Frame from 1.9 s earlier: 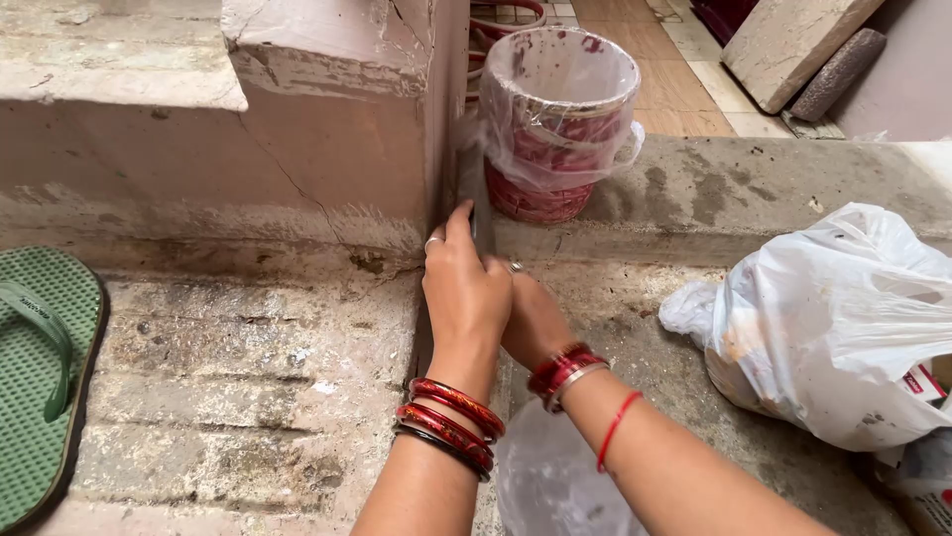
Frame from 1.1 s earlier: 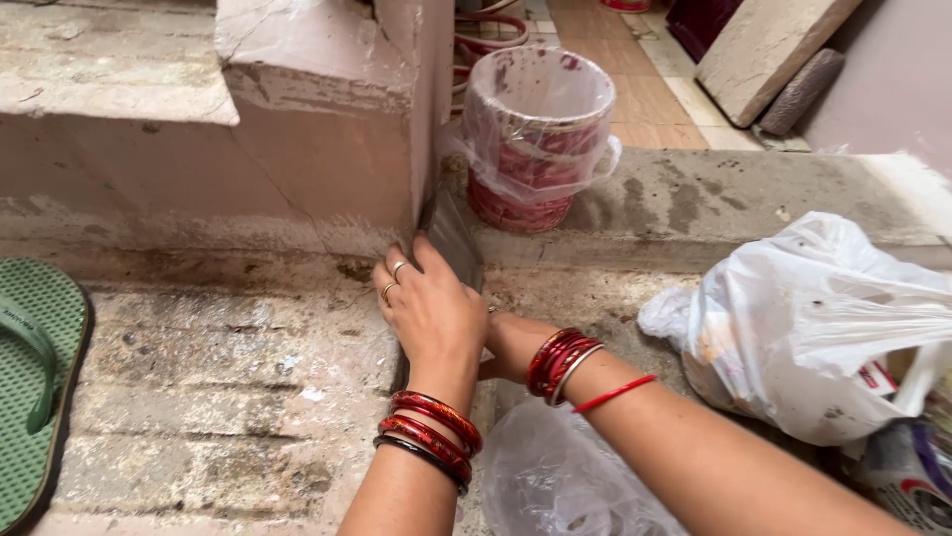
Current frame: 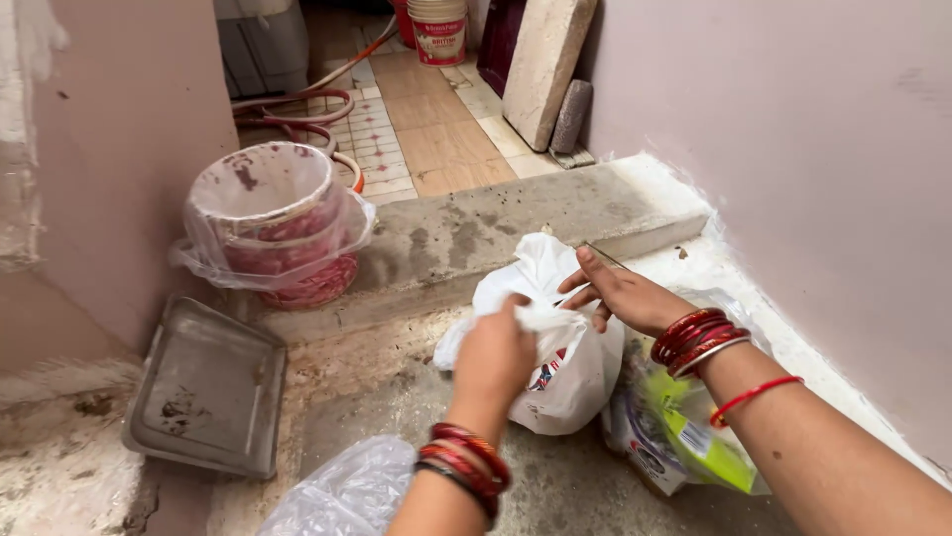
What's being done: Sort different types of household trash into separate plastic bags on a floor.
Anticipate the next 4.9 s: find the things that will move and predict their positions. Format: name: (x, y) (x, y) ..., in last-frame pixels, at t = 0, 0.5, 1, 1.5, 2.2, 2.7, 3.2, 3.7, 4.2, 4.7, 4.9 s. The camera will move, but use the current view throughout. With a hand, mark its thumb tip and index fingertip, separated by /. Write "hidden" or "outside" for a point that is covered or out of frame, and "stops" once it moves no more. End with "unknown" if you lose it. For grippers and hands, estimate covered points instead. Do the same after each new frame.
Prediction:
white plastic trash bag: (547, 339) (543, 335) (533, 336) (538, 344) (500, 408) (505, 424) (475, 449) stops
translucent plastic bag: (345, 491) (345, 491) (345, 491) (345, 491) (345, 491) (345, 491) (345, 491) (345, 491) (248, 492) (276, 432) (289, 447)
stained white cardboard piece: hidden (539, 335) (530, 338) (534, 348) (469, 407) (465, 454) stops
long pale lavender box: hidden (555, 294) (530, 291) (524, 313) (482, 353) (470, 388) stops
brown and green paper bag: hidden (599, 311) (588, 320) (580, 327) (520, 394) (524, 443) stops
left hand: (524, 332)/(522, 302) (399, 327)/(424, 301) (473, 362)/(444, 367) (414, 339)/(434, 335) (447, 418)/(443, 337) (423, 531)/(397, 376) (402, 510)/(365, 402) outside/(350, 442) (229, 447)/(269, 420) (258, 415)/(299, 413) (253, 425)/(235, 425)
right hand: (580, 255)/(565, 293) (666, 297)/(682, 295) (564, 308)/(575, 292) (631, 257)/(618, 275) (568, 398)/(543, 294) (640, 407)/(569, 327) (553, 395)/(503, 345) (422, 471)/(391, 443) (417, 377)/(405, 338) (401, 383)/(395, 318) (418, 353)/(414, 352)

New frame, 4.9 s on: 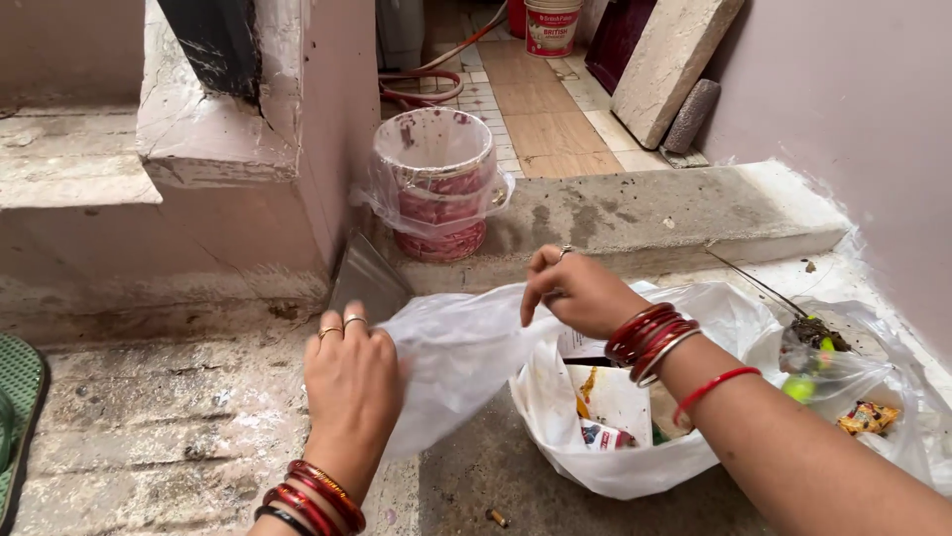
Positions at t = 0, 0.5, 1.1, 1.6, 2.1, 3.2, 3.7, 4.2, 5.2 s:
translucent plastic bag: (454, 362) (472, 356) (489, 308) (483, 302) (497, 326) (430, 345) (434, 389) (449, 409) (447, 390)
stained white cardboard piece: (610, 402) (610, 402) (610, 402) (610, 402) (610, 402) (610, 402) (610, 402) (593, 397) (611, 282)
left hand: (384, 355)/(366, 354) (406, 436)/(412, 363) (428, 357)/(417, 375) (413, 371)/(387, 308) (435, 338)/(440, 327) (443, 436)/(347, 371) (435, 419)/(379, 373) (410, 430)/(396, 394) (430, 442)/(377, 390)
right hand: (530, 313)/(526, 312) (572, 317)/(569, 287) (563, 252)/(567, 247) (558, 260)/(550, 271) (590, 253)/(568, 267) (491, 309)/(494, 278) (529, 339)/(509, 295) (632, 376)/(641, 365) (623, 232)/(641, 222)

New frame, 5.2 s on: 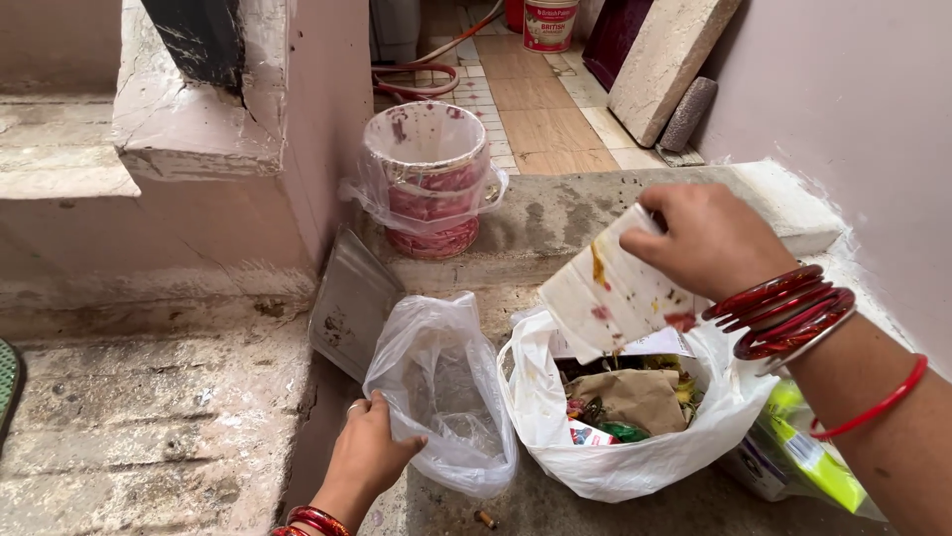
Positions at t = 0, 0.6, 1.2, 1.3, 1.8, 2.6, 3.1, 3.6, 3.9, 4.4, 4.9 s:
translucent plastic bag: (442, 395) (442, 392) (447, 387) (436, 382) (445, 395) (450, 397) (450, 402) (431, 399) (437, 396) (445, 399) (455, 374)
stained white cardboard piece: (617, 290) (632, 340) (444, 355) (424, 373) (441, 391) (441, 391) (441, 391) (441, 391) (441, 391) hidden hidden
long pale lavender box: (654, 345) (654, 345) (654, 345) (654, 345) (593, 338) (642, 291) (497, 376) (426, 402) (422, 384) hidden hidden
left hand: (422, 444)/(369, 390) (429, 428)/(373, 383) (410, 430)/(384, 373) (414, 429)/(383, 372) (404, 436)/(377, 371) (408, 442)/(377, 361) (417, 448)/(384, 355) (411, 443)/(368, 373) (405, 409)/(386, 357) (418, 402)/(412, 414) (375, 398)/(366, 399)
right hand: (625, 235)/(643, 225) (638, 272)/(655, 275) (462, 358)/(472, 323) (456, 405)/(471, 380) (658, 335)/(655, 326) (688, 304)/(689, 252) (536, 383)/(553, 340) (439, 478)/(442, 429) (471, 417)/(433, 412) (475, 315)/(475, 300) (531, 266)/(504, 265)

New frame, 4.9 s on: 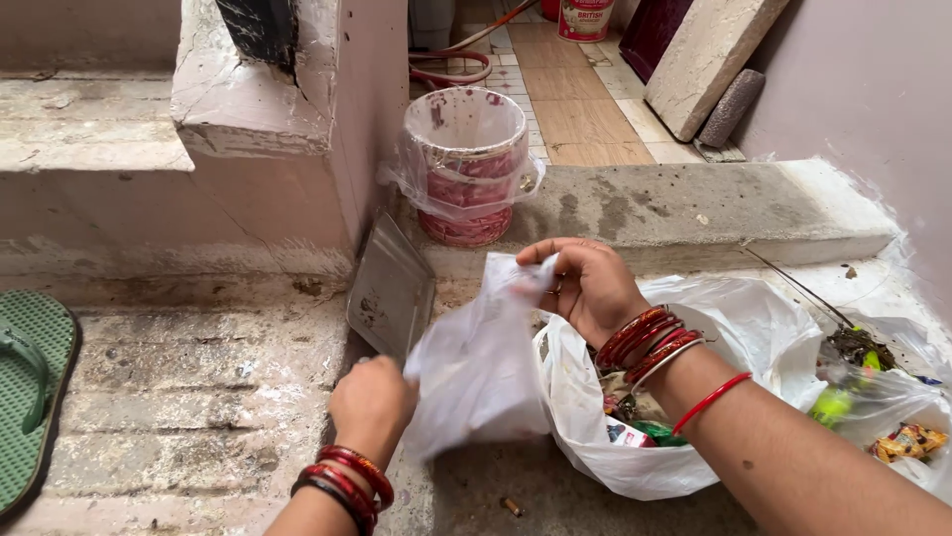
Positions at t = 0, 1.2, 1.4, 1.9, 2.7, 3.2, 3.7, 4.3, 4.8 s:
translucent plastic bag: (479, 365) (472, 362) (471, 361) (470, 366) (469, 379) (474, 373) (472, 369) (475, 391) (482, 359)
brown and green paper bag: (655, 399) (655, 399) (655, 399) (655, 399) (664, 384) (695, 330) (691, 290) (495, 316) (471, 351)
left hand: (399, 386)/(390, 387) (438, 431)/(420, 321) (438, 422)/(408, 305) (442, 419)/(410, 324) (397, 373)/(408, 349) (407, 380)/(415, 310) (406, 382)/(414, 309) (410, 372)/(409, 286) (408, 369)/(398, 281)
right hand: (558, 259)/(531, 258) (532, 357)/(503, 308) (547, 348)/(519, 297) (644, 339)/(608, 289) (660, 335)/(663, 319) (683, 261)/(678, 250) (706, 207)/(690, 222) (528, 265)/(516, 264) (526, 388)/(511, 379)

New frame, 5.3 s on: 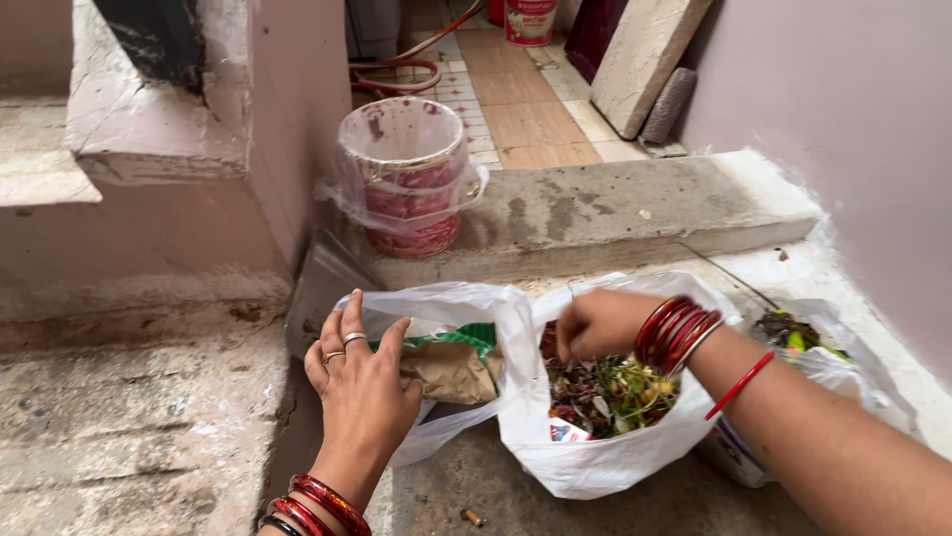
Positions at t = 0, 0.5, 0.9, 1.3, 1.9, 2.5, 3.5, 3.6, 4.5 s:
white plastic trash bag: (613, 384) (613, 384) (613, 384) (613, 384) (613, 384) (613, 384) (603, 380) (607, 379) (579, 367)
translucent plastic bag: (434, 365) (423, 369) (422, 373) (422, 366) (425, 369) (422, 365) (417, 382) (419, 380) (408, 372)
small red and white carton: (567, 432) (567, 432) (557, 416) (584, 374) (500, 338) (439, 408) stops
left hand: (408, 387)/(405, 315) (488, 431)/(509, 403) (490, 422)/(505, 389) (467, 411)/(478, 368) (407, 387)/(421, 351) (405, 381)/(403, 315) (548, 418)/(520, 400) (526, 447)/(491, 406) (497, 401)/(470, 336)
right hand: (573, 354)/(564, 354) (569, 458)/(575, 402) (561, 435)/(572, 390) (586, 356)/(594, 336) (520, 331)/(518, 305) (467, 349)/(460, 312) (655, 411)/(607, 310) (681, 440)/(620, 316) (593, 291)/(584, 285)

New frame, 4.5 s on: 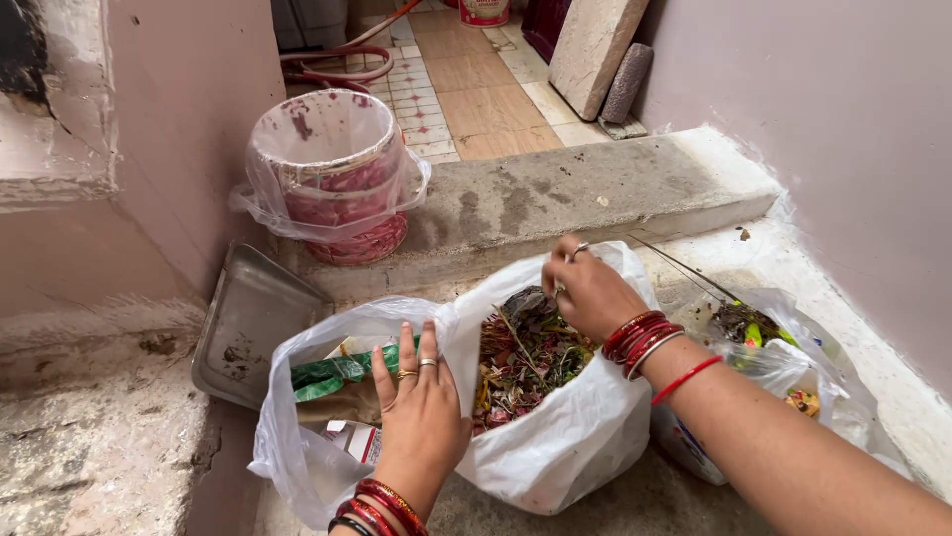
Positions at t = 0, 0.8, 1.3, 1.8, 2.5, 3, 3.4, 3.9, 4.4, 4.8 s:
white plastic trash bag: (547, 380) (569, 399) (569, 399) (569, 399) (569, 399) (569, 399) (560, 399) (556, 415) (558, 412) (554, 396)
translucent plastic bag: (350, 405) (363, 413) (381, 428) (375, 425) (384, 403) (381, 412) stops
crumpled grey wrapper: (533, 305) (556, 285) (534, 303) (372, 394) (367, 405) stops
left hand: (462, 420)/(429, 350) (438, 363)/(415, 359) (342, 396)/(335, 357) (322, 403)/(316, 328) (308, 406)/(301, 332) (475, 412)/(484, 403) (536, 507)/(455, 439) (521, 499)/(436, 450) (511, 507)/(465, 448) (510, 448)/(476, 408)
right hand: (562, 291)/(552, 286) (566, 273)/(571, 264) (543, 269)/(544, 268) (420, 356)/(400, 331) (473, 332)/(452, 326) (577, 366)/(563, 356) (595, 486)/(533, 352) (624, 531)/(563, 372) (603, 487)/(564, 370) (579, 416)/(583, 335)

